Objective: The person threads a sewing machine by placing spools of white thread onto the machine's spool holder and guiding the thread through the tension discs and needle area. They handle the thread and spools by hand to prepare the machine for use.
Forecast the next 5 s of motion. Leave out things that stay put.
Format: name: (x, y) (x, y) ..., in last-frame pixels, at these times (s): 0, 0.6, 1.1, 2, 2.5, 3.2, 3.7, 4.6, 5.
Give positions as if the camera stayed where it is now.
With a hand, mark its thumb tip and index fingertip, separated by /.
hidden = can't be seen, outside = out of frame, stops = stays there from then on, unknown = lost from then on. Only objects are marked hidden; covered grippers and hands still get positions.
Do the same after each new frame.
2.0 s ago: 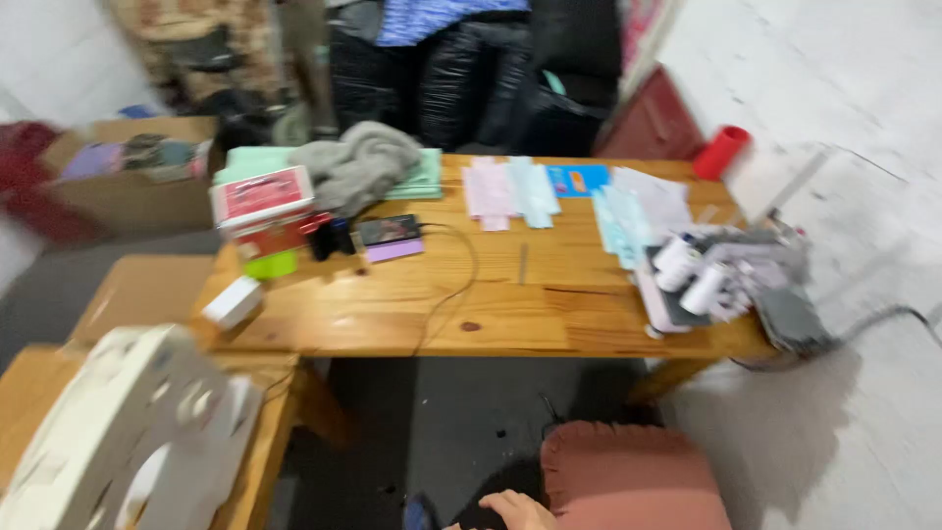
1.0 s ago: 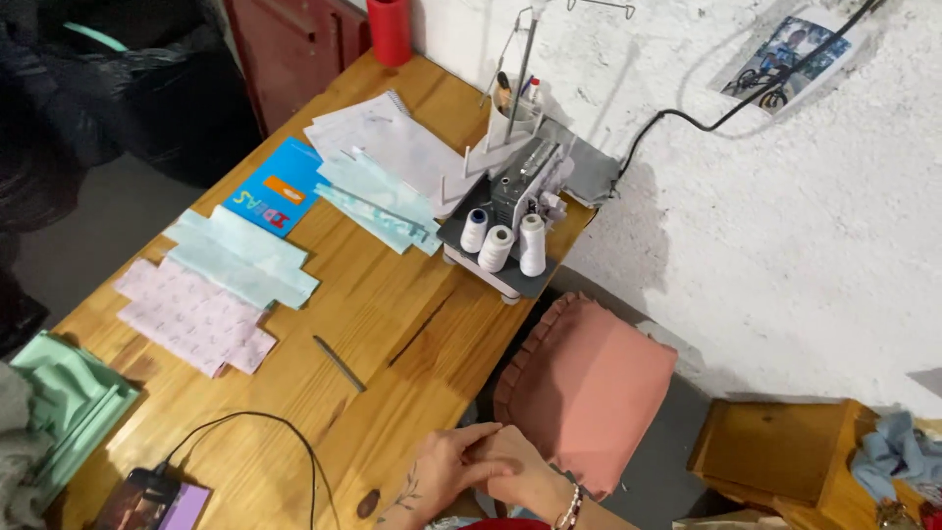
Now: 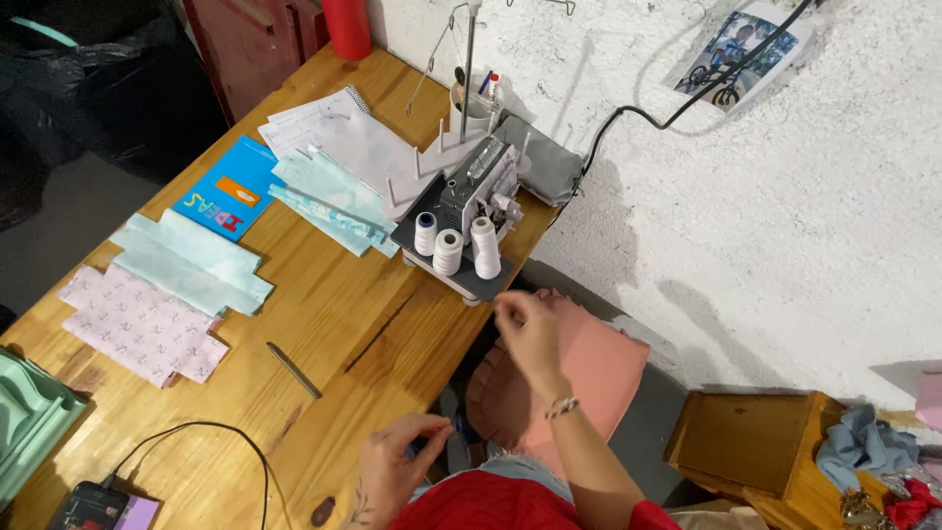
white thread spool: (486, 249) (486, 249) (486, 249) (488, 247) (544, 90) (496, 125) (511, 109) stops
left hand: (448, 430)/(447, 427) (408, 464)/(413, 454) (469, 353)/(467, 337) (506, 223)/(511, 215) (579, 13)/outside outside outside (653, 51)/(658, 46) (655, 67)/(658, 60)
right hand: (498, 312)/(495, 301) (508, 276)/(508, 276) (490, 307)/(493, 303) (483, 268)/(503, 245) (528, 112)/(540, 84) (496, 145)/(498, 123) (597, 22)/(602, 15) (705, 13)/(711, 15) (725, 21)/(707, 29)

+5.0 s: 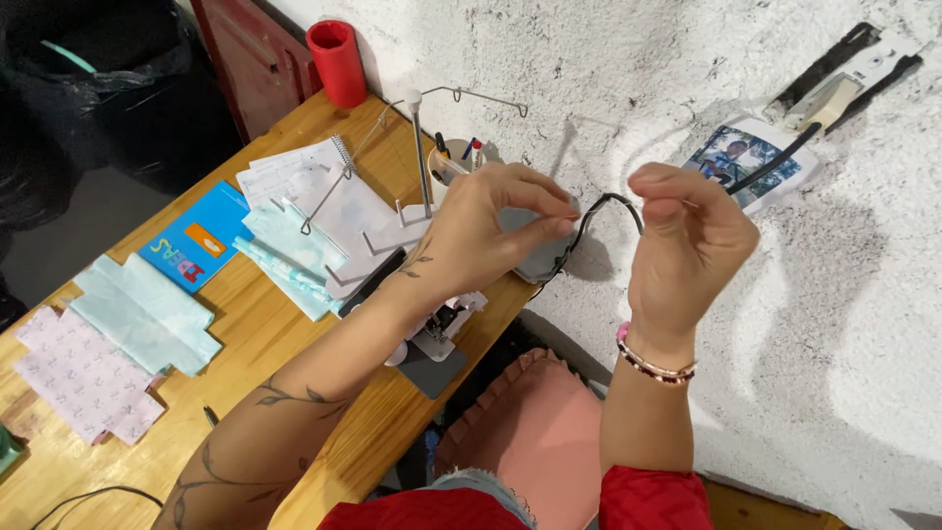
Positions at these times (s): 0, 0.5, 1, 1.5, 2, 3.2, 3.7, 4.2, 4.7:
left hand: (573, 226)/(578, 217) (441, 99)/(438, 90) (436, 108)/(431, 103) (457, 93)/(449, 99) (456, 89)/(443, 104) (448, 84)/(445, 105) (416, 105)/(424, 108) (328, 199)/(333, 208) (344, 289)/(353, 296)
right hand: (653, 191)/(641, 187) (513, 103)/(518, 105) (460, 91)/(462, 84) (464, 90)/(459, 83) (464, 90)/(459, 86) (460, 92)/(457, 92) (493, 136)/(499, 130) (487, 188)/(486, 181) (482, 231)/(480, 224)

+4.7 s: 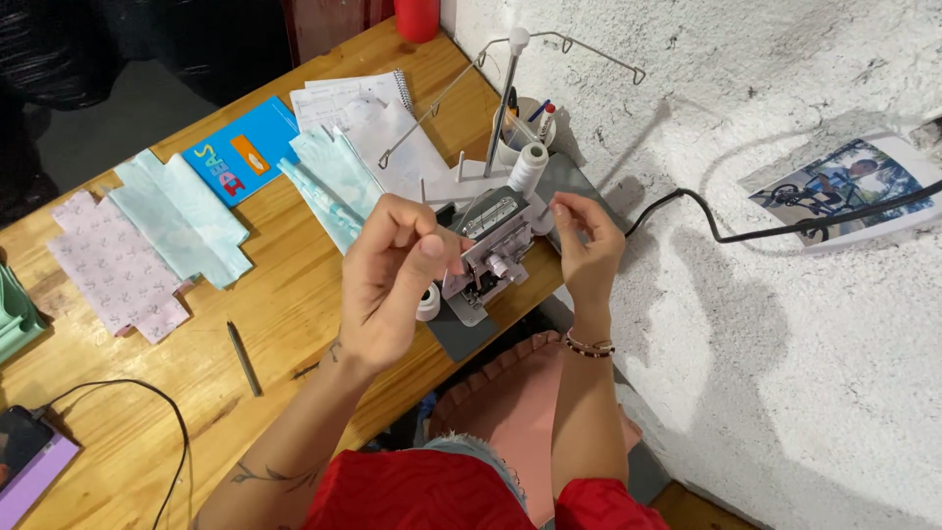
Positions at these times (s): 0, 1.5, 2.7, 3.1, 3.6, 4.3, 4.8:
left hand: (432, 242)/(438, 250) (426, 249)/(431, 259) (455, 231)/(459, 241) (582, 322)/(585, 314) (627, 377)/(619, 357) (488, 156)/(468, 203) (599, 234)/(619, 207)
right hand: (556, 205)/(555, 197) (512, 210)/(513, 206) (577, 186)/(568, 171) (592, 210)/(586, 195) (593, 262)/(599, 252) (621, 239)/(627, 238) (617, 244)/(623, 240)

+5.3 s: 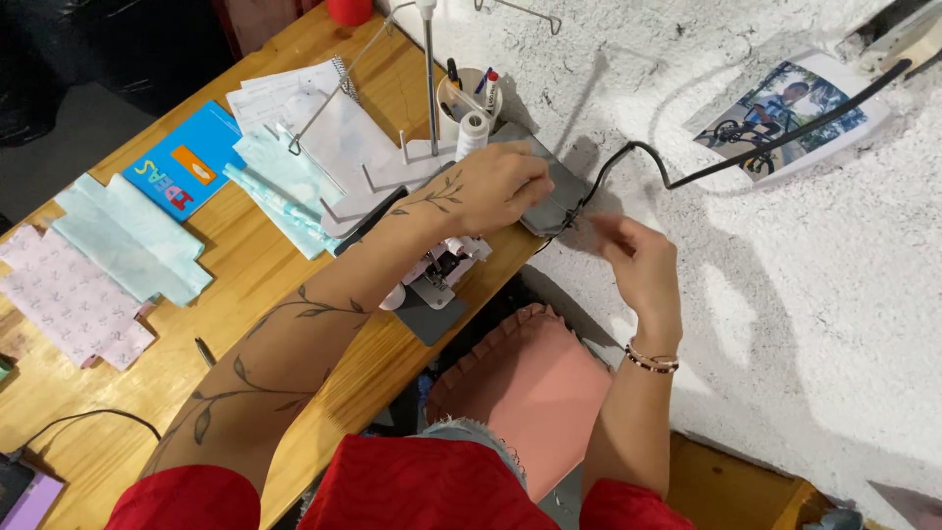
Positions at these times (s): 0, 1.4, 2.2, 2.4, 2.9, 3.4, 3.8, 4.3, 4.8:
left hand: (548, 178)/(532, 199) (515, 192)/(513, 186) (506, 170)/(513, 168) (510, 182)/(515, 172) (503, 177)/(503, 169) (502, 180)/(503, 173) (505, 175)/(504, 166) (507, 175)/(509, 163) (498, 161)/(503, 155)
right hand: (593, 242)/(591, 222) (527, 164)/(518, 174) (518, 160)/(505, 180) (526, 172)/(530, 170) (504, 172)/(505, 173) (555, 173)/(545, 176) (595, 174)/(580, 170) (625, 175)/(619, 176) (623, 183)/(617, 194)

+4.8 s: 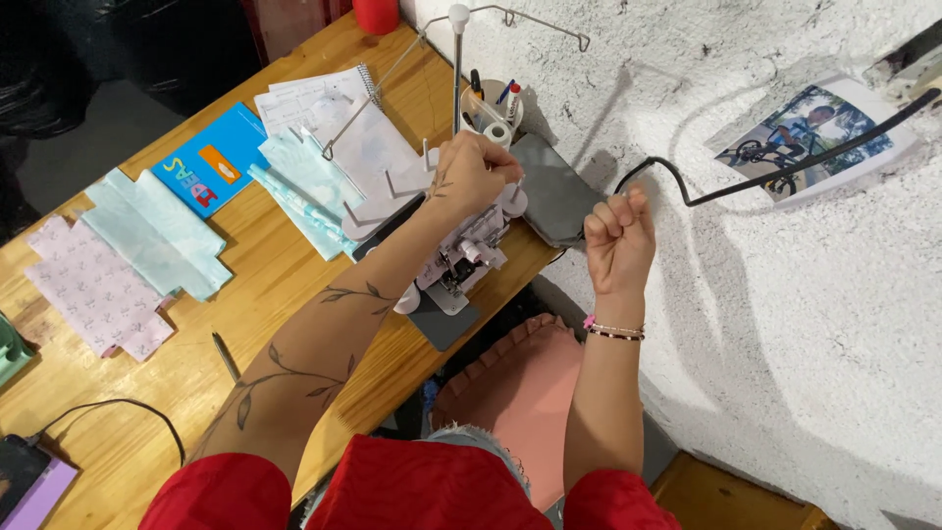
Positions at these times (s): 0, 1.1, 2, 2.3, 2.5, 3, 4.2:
left hand: (518, 171)/(523, 166) (471, 152)/(496, 132) (341, 438)/(323, 392) (300, 473)/(285, 447) (250, 488)/(245, 484) outside (234, 449)/(238, 446)
right hand: (641, 197)/(635, 208) (590, 239)/(591, 228) (273, 398)/(257, 402) (218, 452)/(209, 454) outside/(123, 527) outside (354, 320)/(373, 282)

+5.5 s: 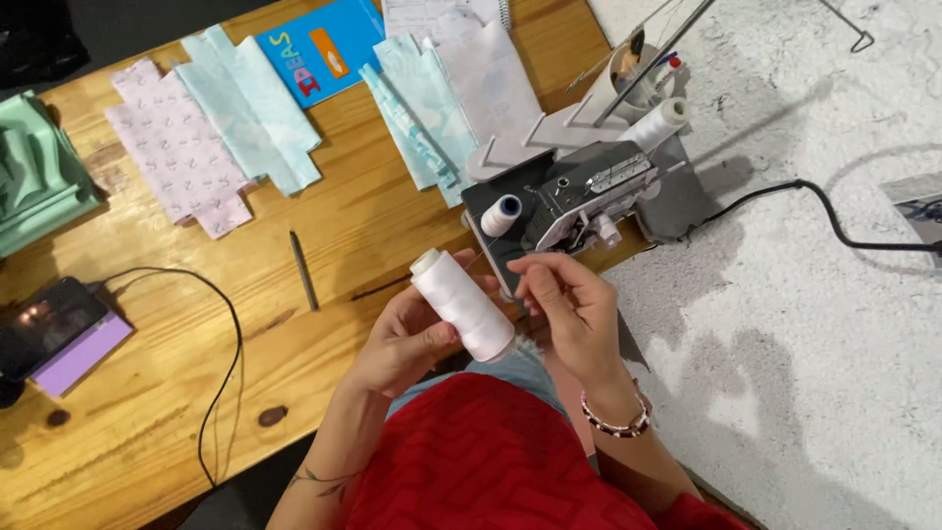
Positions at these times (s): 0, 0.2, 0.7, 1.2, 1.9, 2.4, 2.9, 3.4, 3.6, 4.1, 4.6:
white thread spool: (462, 306) (463, 309) (444, 302) (357, 346) (297, 383) (242, 363) (371, 155) (587, 43) (604, 78) (610, 70) (610, 70)
left hand: (461, 329)/(471, 255) (455, 334)/(468, 259) (431, 317)/(474, 231) (329, 373)/(379, 286) (247, 425)/(317, 324) (198, 407)/(254, 299) (378, 182)/(368, 130) (573, 73)/(599, 29) (582, 87)/(630, 55) outside outside
right hand: (533, 267)/(513, 266) (541, 274)/(524, 269) (592, 214)/(583, 206) (528, 235)/(523, 226) (385, 316)/(377, 272) (413, 281)/(410, 274) (639, 192)/(641, 178) outside outside outside outside

